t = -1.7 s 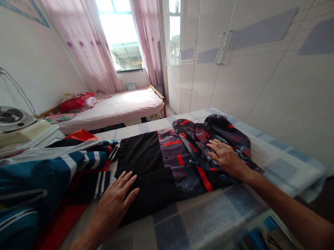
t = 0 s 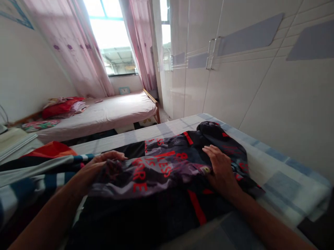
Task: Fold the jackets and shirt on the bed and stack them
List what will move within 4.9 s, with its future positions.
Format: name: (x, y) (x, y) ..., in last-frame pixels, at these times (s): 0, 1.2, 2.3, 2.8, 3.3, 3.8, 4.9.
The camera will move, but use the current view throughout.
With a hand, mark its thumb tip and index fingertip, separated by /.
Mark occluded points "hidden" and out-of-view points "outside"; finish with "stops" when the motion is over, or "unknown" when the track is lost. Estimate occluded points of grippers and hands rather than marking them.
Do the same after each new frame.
black jacket with red and gray print: (170, 179) (163, 186) (168, 176) (169, 191) (168, 193) (167, 195) (168, 192)
right hand: (204, 167)/(202, 149) (193, 208)/(184, 186) (201, 132)/(199, 133) (224, 153)/(221, 153) (166, 139)/(170, 141) (167, 138)/(170, 138) (177, 114)/(177, 116)

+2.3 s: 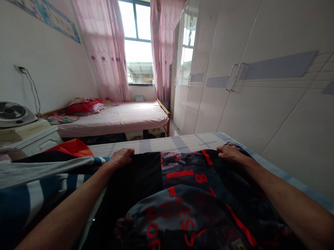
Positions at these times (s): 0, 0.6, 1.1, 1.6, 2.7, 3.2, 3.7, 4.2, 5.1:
black jacket with red and gray print: (183, 198) (188, 220) (188, 222) (185, 224) (186, 221) (192, 214) (188, 210) (189, 208) (191, 218)
left hand: (129, 159)/(133, 157) (109, 209)/(118, 207) (145, 197)/(142, 181) (149, 203)/(143, 185) (149, 202)/(140, 184) (139, 206)/(141, 186) (143, 157)/(143, 157) (131, 160)/(132, 161) (109, 208)/(124, 198)
right hand: (221, 153)/(219, 154) (251, 185)/(247, 183) (189, 157)/(191, 159) (188, 155)/(190, 155) (201, 132)/(199, 133) (217, 177)/(225, 179) (215, 139)/(210, 138) (216, 141)/(212, 139) (239, 186)/(232, 180)

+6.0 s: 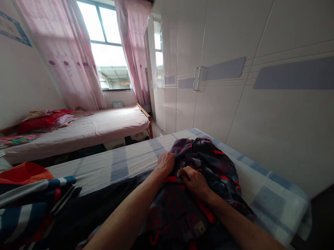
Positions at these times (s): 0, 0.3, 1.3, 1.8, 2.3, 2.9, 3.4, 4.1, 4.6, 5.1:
black jacket with red and gray print: (177, 201) (173, 209) (165, 209) (161, 212) (156, 219) (159, 213) (161, 207) (151, 215) stops
left hand: (175, 159)/(176, 158) (158, 173)/(160, 173) (136, 168)/(139, 162) (109, 209)/(112, 201) (97, 228)/(100, 220) (108, 248)/(111, 219) (105, 249)/(111, 220) (106, 248)/(111, 219) (107, 247)/(111, 218) (118, 243)/(121, 215)
right hand: (184, 176)/(180, 177) (184, 177)/(181, 179) (192, 164)/(190, 165) (186, 152)/(183, 156) unknown

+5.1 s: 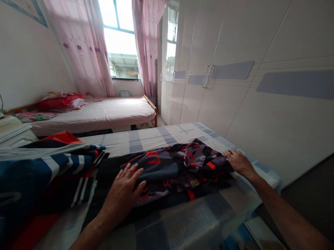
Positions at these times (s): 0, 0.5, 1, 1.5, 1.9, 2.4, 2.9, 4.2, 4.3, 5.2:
black jacket with red and gray print: (162, 174) (160, 177) (164, 174) (156, 176) (129, 192) (135, 185) (158, 180) (154, 187) stops
left hand: (144, 182)/(143, 170) (193, 176)/(187, 160) (193, 180)/(186, 166) (178, 177)/(183, 165) outside/(112, 234) (111, 192)/(115, 189) unknown
right hand: (223, 152)/(222, 154) (216, 156)/(216, 162) (216, 155)/(215, 158) (166, 130)/(162, 128) (111, 163)/(112, 164) (150, 150)/(153, 152) (184, 168)/(186, 169) (158, 160)/(159, 153) (158, 161)/(159, 153) (191, 168)/(192, 173)

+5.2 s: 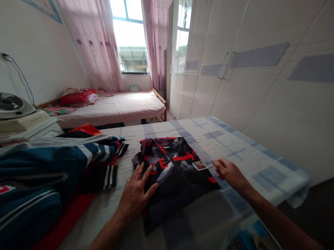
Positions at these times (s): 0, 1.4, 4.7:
black jacket with red and gray print: (175, 175) hidden (239, 135)
teal varsity jacket with gray sleeves: (34, 187) hidden (192, 159)
left hand: (155, 182)/(152, 165) (147, 177)/(147, 169) (127, 110)/(133, 121)

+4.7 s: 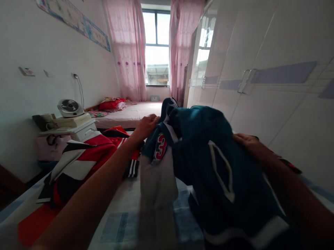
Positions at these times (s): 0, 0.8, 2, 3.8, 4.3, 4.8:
teal varsity jacket with gray sleeves: (204, 163) (203, 166) (201, 166) (171, 183) stops
left hand: (157, 119)/(159, 127) (174, 151)/(176, 149) (178, 172)/(173, 179) unknown
right hand: (230, 138)/(227, 139) (206, 164)/(201, 152) (251, 159)/(248, 157) (207, 150)/(208, 154) unknown

